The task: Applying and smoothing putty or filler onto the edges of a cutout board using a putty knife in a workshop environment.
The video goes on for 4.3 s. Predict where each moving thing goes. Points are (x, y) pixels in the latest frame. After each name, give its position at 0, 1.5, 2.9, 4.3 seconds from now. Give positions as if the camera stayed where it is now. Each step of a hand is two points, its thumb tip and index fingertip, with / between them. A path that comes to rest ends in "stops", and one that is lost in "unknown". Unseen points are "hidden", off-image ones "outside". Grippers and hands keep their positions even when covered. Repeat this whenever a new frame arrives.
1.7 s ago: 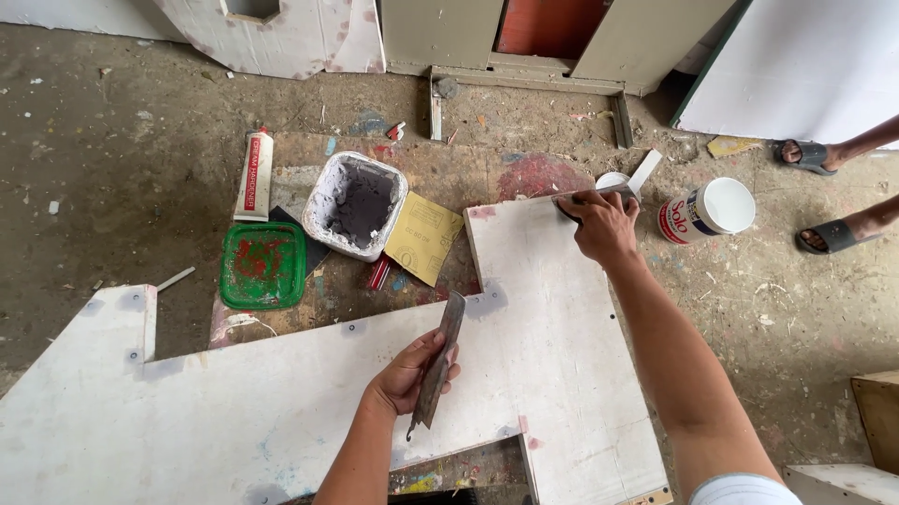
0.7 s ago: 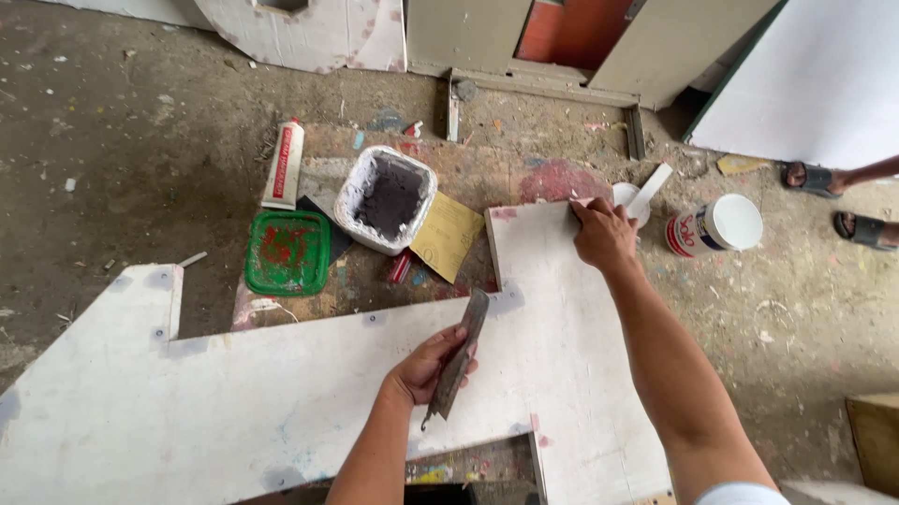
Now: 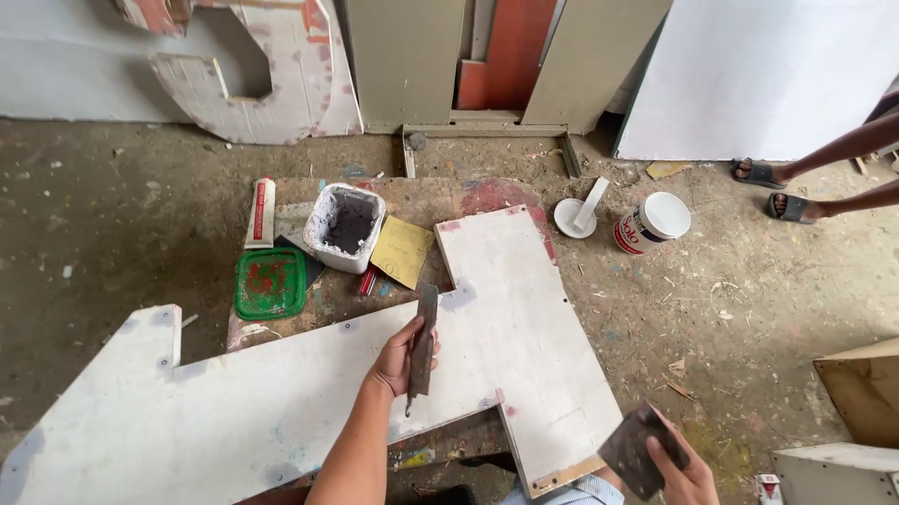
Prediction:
long narrow metal blade: (423, 341) (497, 376) (439, 349) (440, 347)
wide rectangular metal scraper: (643, 450) (554, 451) (567, 223) (552, 210)
left hand: (423, 318)/(433, 329) (488, 383)/(496, 377) (439, 313)/(440, 319) (440, 313)/(437, 317)
right hand: (651, 435)/(648, 412) (569, 419)/(560, 406) (564, 232)/(548, 216) (548, 213)/(533, 206)

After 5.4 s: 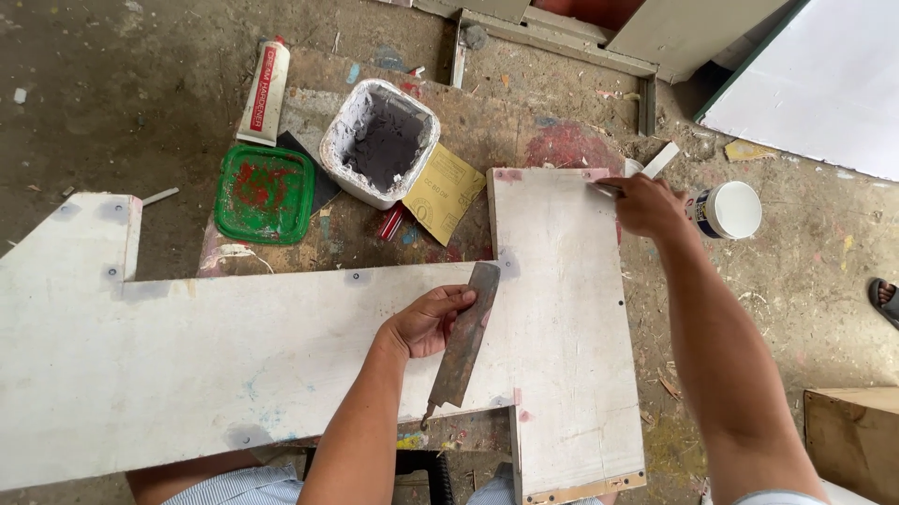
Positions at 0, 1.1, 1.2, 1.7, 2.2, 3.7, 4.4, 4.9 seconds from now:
wide rectangular metal scraper: (625, 192) (602, 176) (600, 178) (627, 182) (648, 183) (619, 193) (664, 242) (685, 447)
left hand: (481, 293)/(478, 299) (478, 294)/(475, 298) (478, 294)/(476, 299) (483, 292)/(478, 299) (479, 294)/(479, 299) (475, 295)/(477, 299) (472, 294)/(472, 300) (464, 287)/(467, 292)
right hand: (622, 190)/(605, 176) (590, 182)/(586, 177) (586, 183)/(582, 176) (618, 190)/(599, 175) (636, 187)/(618, 169) (609, 196)/(591, 180) (659, 249)/(644, 224) (711, 444)/(698, 417)

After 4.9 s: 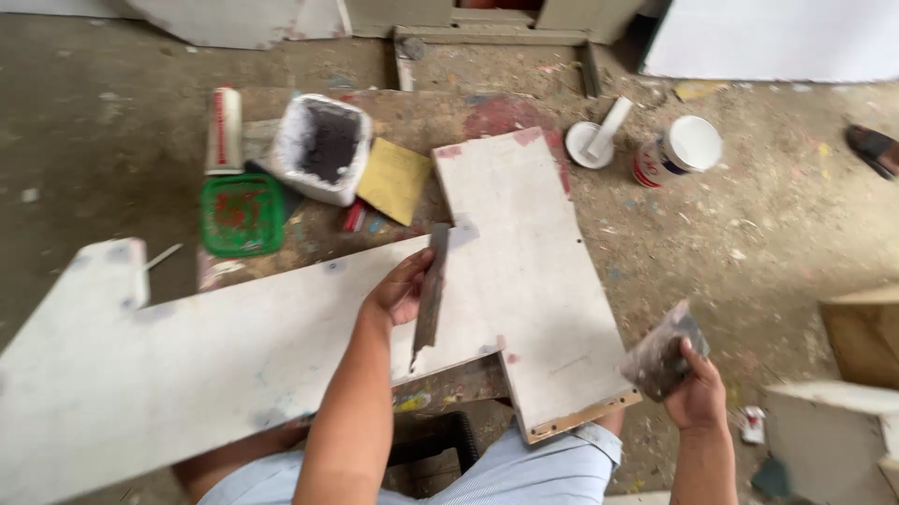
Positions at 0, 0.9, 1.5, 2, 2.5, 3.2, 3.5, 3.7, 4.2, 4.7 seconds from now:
long narrow metal blade: (431, 288) (496, 411) (520, 442) (501, 440) (458, 385) (493, 442) (445, 321) stops
wide rectangular metal scraper: (664, 352) (618, 384) (576, 394) (536, 460) (567, 439) (585, 421) (700, 403) (687, 346) (608, 272) (605, 276)
left hand: (432, 254)/(437, 259) (480, 374)/(481, 376) (504, 410)/(500, 426) (476, 403)/(473, 427) (432, 383)/(439, 393) (499, 407)/(481, 422) (434, 291)/(436, 301) (437, 287)/(443, 290) (437, 284)/(446, 277) (437, 284)/(444, 279)
right hand: (683, 341)/(672, 324) (635, 374)/(634, 374) (598, 399)/(580, 373) (537, 442)/(522, 454) (588, 422)/(573, 401) (619, 408)/(612, 381) (712, 398)/(724, 373) (678, 352)/(675, 319) (609, 278)/(591, 257) (602, 278)/(587, 257)

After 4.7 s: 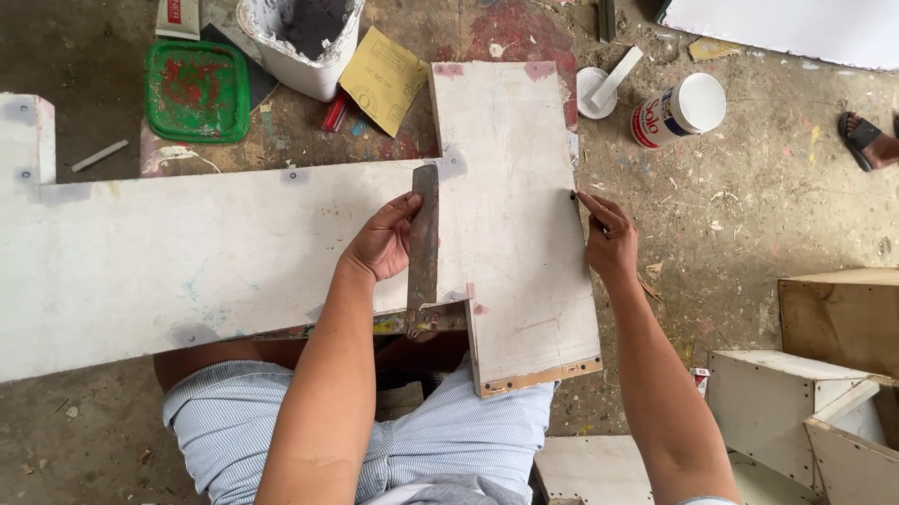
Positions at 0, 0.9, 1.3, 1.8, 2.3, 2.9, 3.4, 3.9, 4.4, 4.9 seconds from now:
wide rectangular metal scraper: (596, 213) (617, 203) (604, 200) (617, 211) (615, 195) (612, 208) (599, 201) (641, 413) (594, 405) (553, 405)
left hand: (415, 202)/(424, 198) (419, 199)/(422, 197) (420, 200)/(423, 198) (418, 200)/(421, 205) (416, 200)/(416, 203) (416, 200)/(417, 204) (416, 198)/(416, 207) (415, 199)/(412, 212) (412, 209)/(412, 220) (413, 208)/(425, 209)
right hand: (592, 216)/(580, 191) (612, 212)/(585, 195) (600, 211)/(573, 196) (606, 220)/(574, 209) (612, 205)/(579, 189) (601, 221)/(569, 210) (594, 212)/(577, 184) (634, 417)/(624, 383) (584, 426)/(555, 391) (548, 433)/(514, 393)

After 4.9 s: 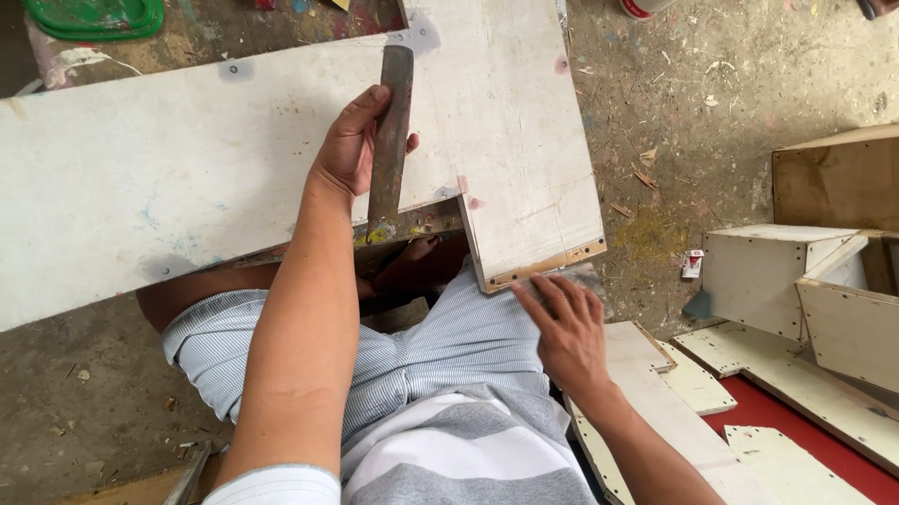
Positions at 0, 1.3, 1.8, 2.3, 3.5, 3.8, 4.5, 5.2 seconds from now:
wide rectangular metal scraper: (562, 289) (602, 270) (555, 213) (512, 184) (503, 175) (502, 191) (506, 192) (523, 214)
right hand: (559, 317)/(522, 282) (600, 293)/(574, 265) (552, 241)/(516, 239) (545, 203)/(492, 219) (523, 197)/(479, 216) (522, 213)/(480, 233) (529, 221)/(484, 225) (503, 234)/(475, 219)

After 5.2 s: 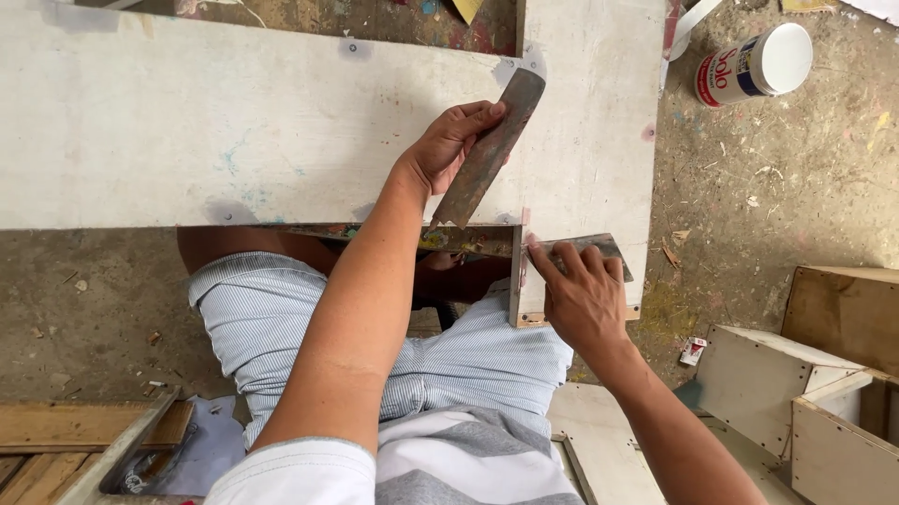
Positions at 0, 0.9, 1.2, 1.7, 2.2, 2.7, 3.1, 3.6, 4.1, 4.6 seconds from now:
wide rectangular metal scraper: (580, 262) (577, 291) (572, 287) (555, 297) (570, 279) (590, 261) (586, 278) (584, 262) (564, 238) (570, 237)
right hand: (554, 276)/(531, 253) (560, 316)/(533, 275) (550, 311)/(521, 273) (540, 329)/(504, 297) (552, 316)/(520, 295) (568, 283)/(535, 260) (564, 314)/(526, 281) (578, 315)/(541, 293) (580, 261)/(532, 274) (573, 283)/(539, 269)

